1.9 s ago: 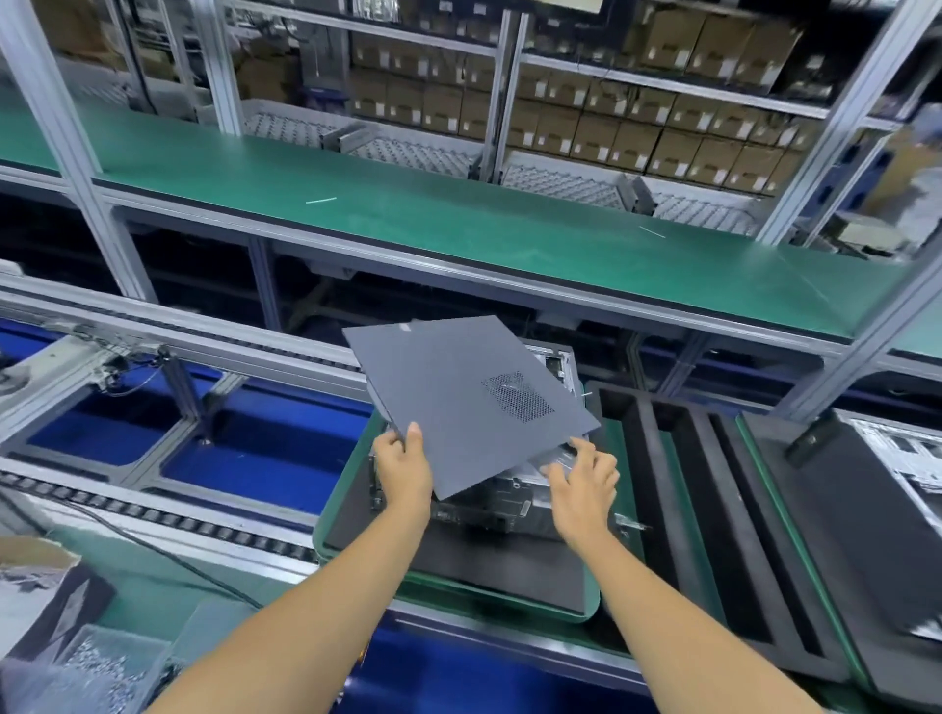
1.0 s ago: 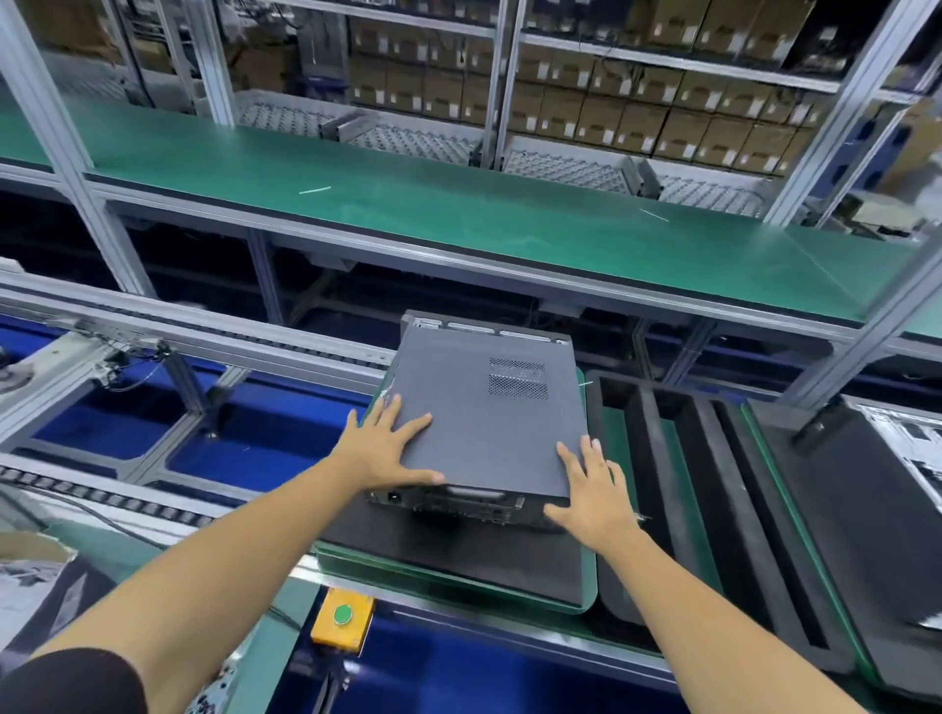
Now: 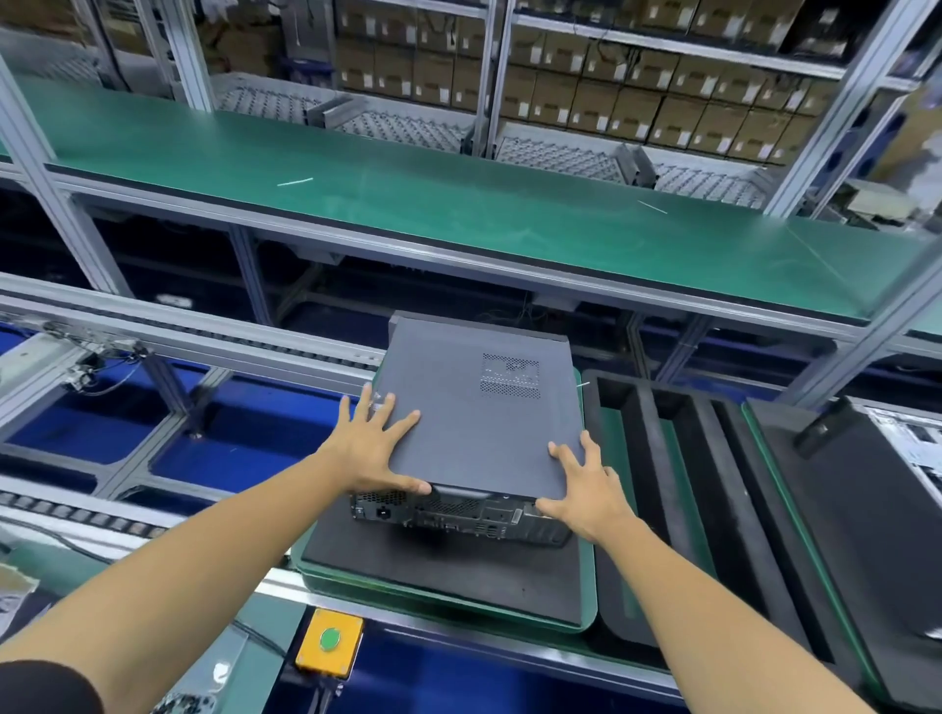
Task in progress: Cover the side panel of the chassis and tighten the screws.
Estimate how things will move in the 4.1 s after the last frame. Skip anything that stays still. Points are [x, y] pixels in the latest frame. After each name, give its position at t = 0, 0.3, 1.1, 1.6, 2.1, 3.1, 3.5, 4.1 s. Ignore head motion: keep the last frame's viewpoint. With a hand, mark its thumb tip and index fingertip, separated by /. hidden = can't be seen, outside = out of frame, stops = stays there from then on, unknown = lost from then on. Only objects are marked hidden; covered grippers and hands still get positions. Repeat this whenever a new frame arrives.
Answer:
small clear screw box: [632, 528] [632, 528] [632, 528] [632, 528] [635, 530] [634, 501] [636, 500] [651, 487]
left hand: [431, 486]/[417, 406] [430, 488]/[384, 391] [403, 475]/[400, 414] [611, 473]/[601, 460] [626, 523]/[619, 521] [611, 538]/[613, 537] [609, 543]/[610, 540] [617, 522]/[626, 519]
right hand: [536, 502]/[551, 448] [541, 501]/[553, 447] [529, 490]/[546, 441] [647, 533]/[652, 498] [643, 524]/[635, 508] [642, 488]/[652, 490] [644, 485]/[659, 489] [645, 479]/[658, 486]

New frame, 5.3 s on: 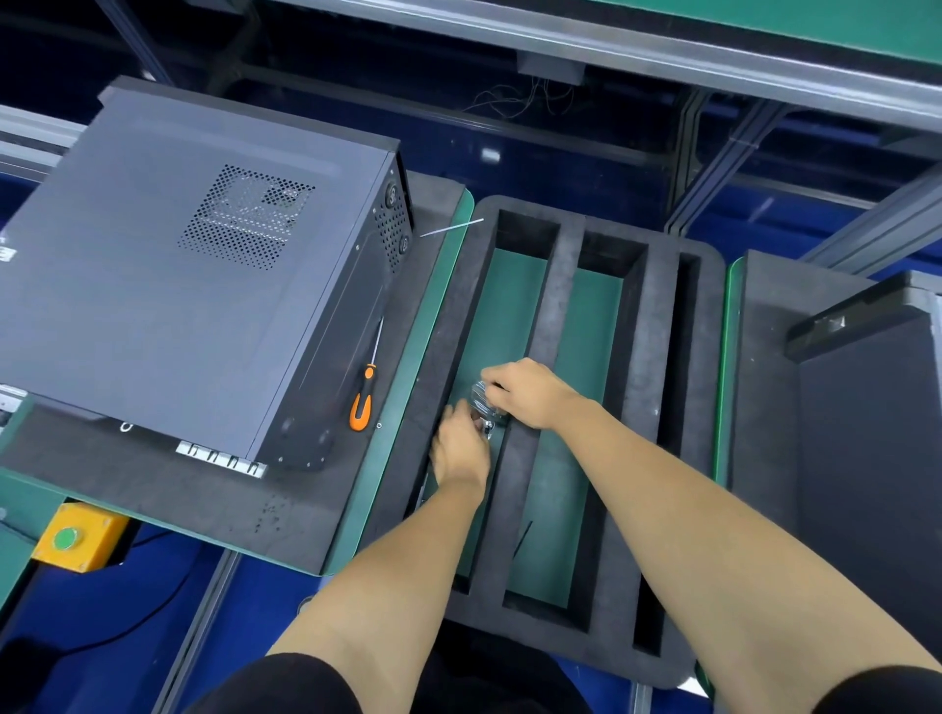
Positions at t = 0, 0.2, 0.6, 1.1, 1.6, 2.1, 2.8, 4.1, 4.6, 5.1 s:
orange and black screwdriver: [367, 383] [367, 383] [367, 383] [367, 383] [367, 383] [370, 378] [376, 430] [139, 547] [108, 557] [112, 557]
small clear screw box: [486, 403] [485, 405] [487, 402] [483, 395] [464, 426] [445, 457] stops
small silver screw: hidden hidden hidden hidden hidden hidden hidden [123, 469] [64, 478] [90, 478]
left hand: [467, 427]/[471, 426] [463, 431]/[471, 431] [478, 421]/[480, 416] [476, 410]/[477, 418] [438, 435]/[449, 436] [349, 438]/[357, 448] [229, 510]/[222, 522] [121, 462]/[101, 467] [74, 479]/[53, 485] [86, 469]/[68, 472]
right hand: [497, 385]/[511, 395] [496, 385]/[510, 394] [495, 386]/[510, 396] [495, 386]/[509, 396] [467, 419]/[482, 431] [387, 403]/[363, 395] [379, 450]/[359, 454] [134, 591]/[103, 568] [103, 606]/[65, 592] [109, 605]/[68, 590]

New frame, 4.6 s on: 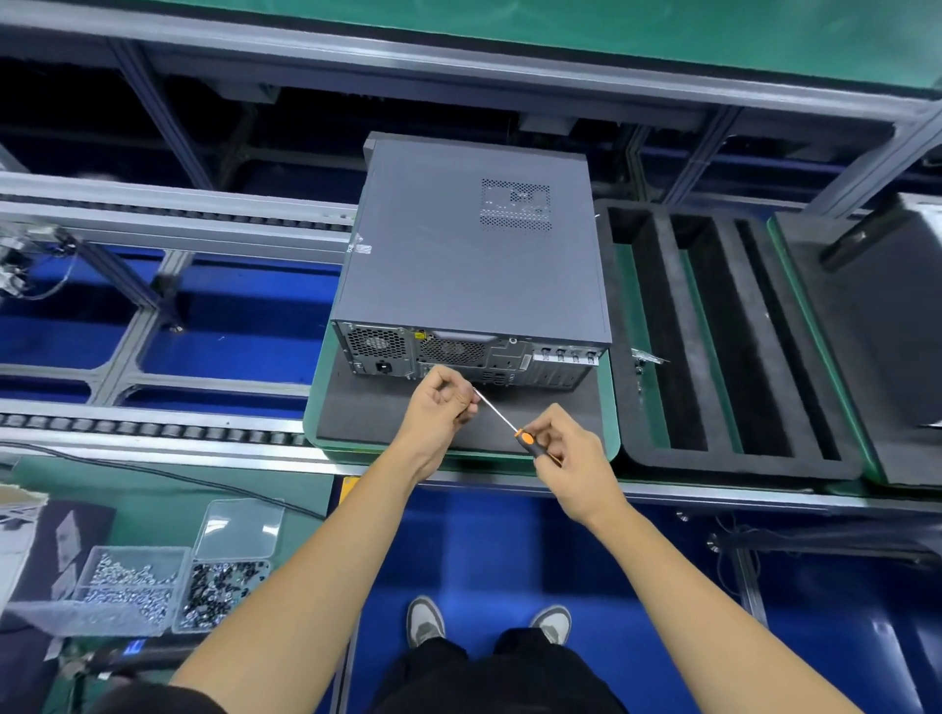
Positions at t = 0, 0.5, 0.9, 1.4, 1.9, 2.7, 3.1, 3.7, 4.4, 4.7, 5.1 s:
orange and black screwdriver: [520, 433] [527, 430] [535, 427] [554, 427] [565, 425] [609, 428] [608, 416] [603, 408] stops
small silver screw: [471, 386] [476, 389] [477, 385] [495, 385] [520, 376] [577, 361] [585, 349] [582, 348] [588, 347] stops
left hand: [474, 387]/[467, 391] [465, 387]/[464, 386] [472, 379]/[478, 381] [491, 378]/[494, 379] [514, 370]/[523, 368] [576, 365]/[586, 370] [585, 349]/[596, 358] [580, 348]/[593, 356] [583, 346]/[598, 356] [582, 343]/[594, 357] [587, 354]/[593, 363]
right hand: [540, 458]/[526, 444] [548, 454]/[532, 439] [552, 448]/[539, 436] [574, 446]/[560, 435] [566, 441]/[575, 435] [610, 461]/[615, 446] [600, 442]/[609, 430] [599, 432]/[607, 425] [605, 429]/[609, 423] [596, 426]/[608, 419] [607, 424]/[594, 436]

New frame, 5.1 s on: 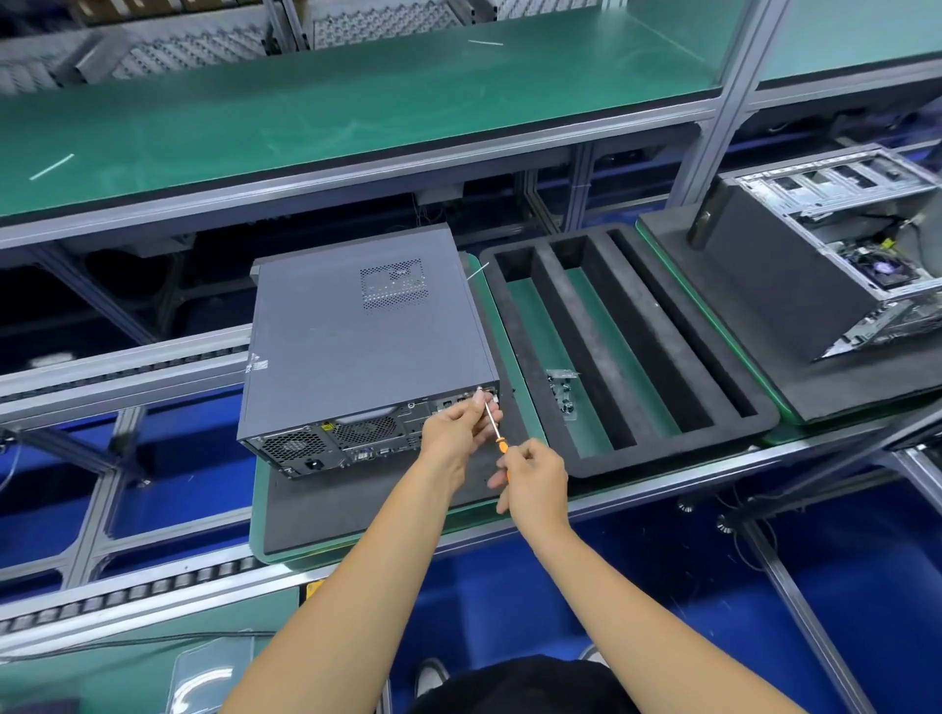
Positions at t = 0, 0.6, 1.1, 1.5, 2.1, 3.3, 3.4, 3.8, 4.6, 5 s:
orange and black screwdriver: [502, 443] [501, 442] [502, 441] [501, 440] [498, 441] [501, 440] [500, 439] [496, 446] [391, 476] [345, 488]
small silver screw: hidden hidden hidden hidden hidden hidden hidden hidden [367, 430] [328, 440]
left hand: [482, 397]/[491, 402] [485, 399]/[494, 404] [479, 399]/[486, 405] [472, 399]/[475, 406] [474, 408]/[472, 407] [460, 367]/[461, 366] [455, 373]/[460, 371] [459, 381]/[460, 379] [361, 421]/[374, 423] [322, 433]/[337, 434]
right hand: [514, 456]/[505, 471] [496, 461]/[508, 464] [506, 451]/[501, 462] [508, 449]/[499, 465] [496, 458]/[488, 464] [510, 454]/[494, 464] [500, 458]/[497, 470] [491, 460]/[487, 467] [403, 495]/[405, 506] [352, 501]/[351, 515]

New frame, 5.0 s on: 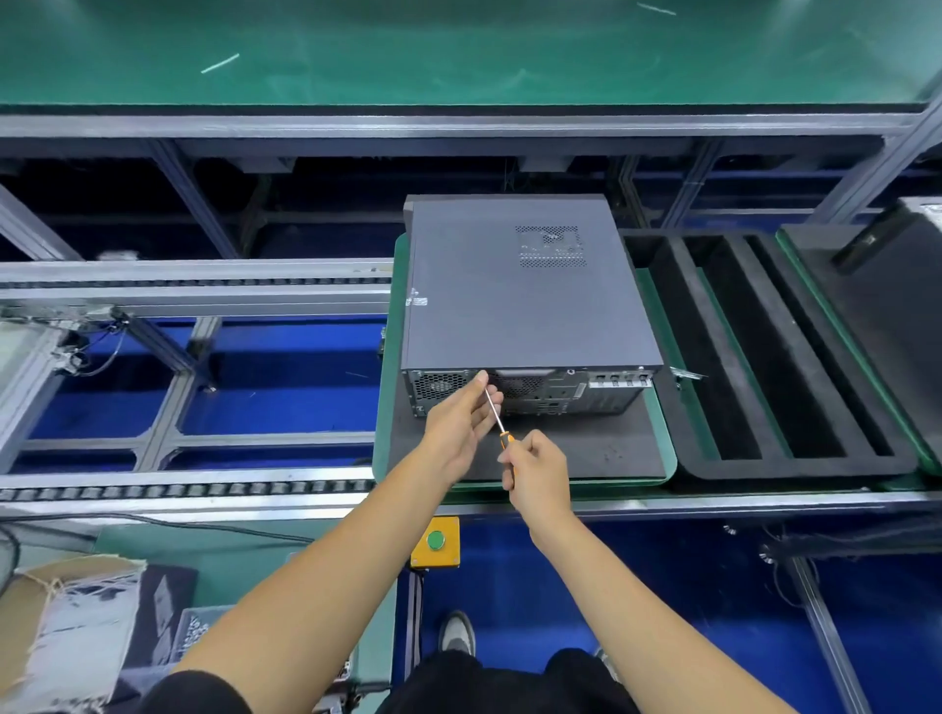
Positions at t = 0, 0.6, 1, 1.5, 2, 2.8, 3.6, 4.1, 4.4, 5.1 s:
right hand: [507, 450]/[514, 463] [503, 447]/[503, 458] [503, 451]/[488, 457] [491, 449]/[487, 453] [485, 448]/[479, 453] [487, 447]/[484, 454] [489, 450]/[480, 452] [489, 442]/[479, 450] [485, 447]/[485, 451] [490, 443]/[472, 455]

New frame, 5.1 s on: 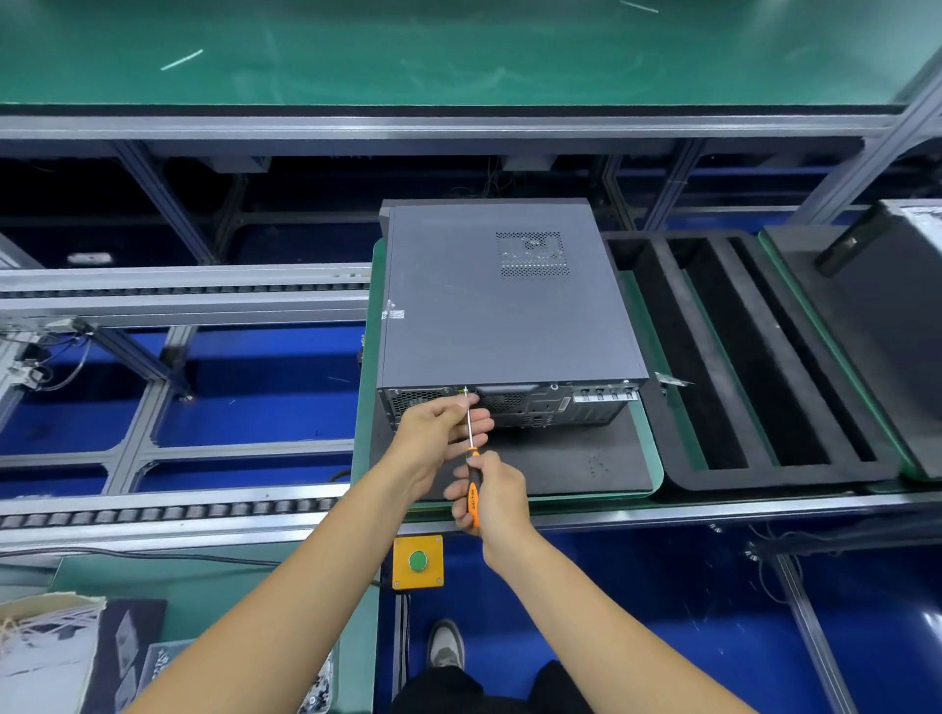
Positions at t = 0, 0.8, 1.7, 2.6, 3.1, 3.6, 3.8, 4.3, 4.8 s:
right hand: [471, 464]/[453, 477] [477, 465]/[460, 478] [467, 459]/[452, 475] [460, 465]/[447, 475] [455, 467]/[447, 475] [454, 470]/[449, 478] [444, 463]/[433, 477] [458, 464]/[454, 471] [453, 465]/[440, 472]

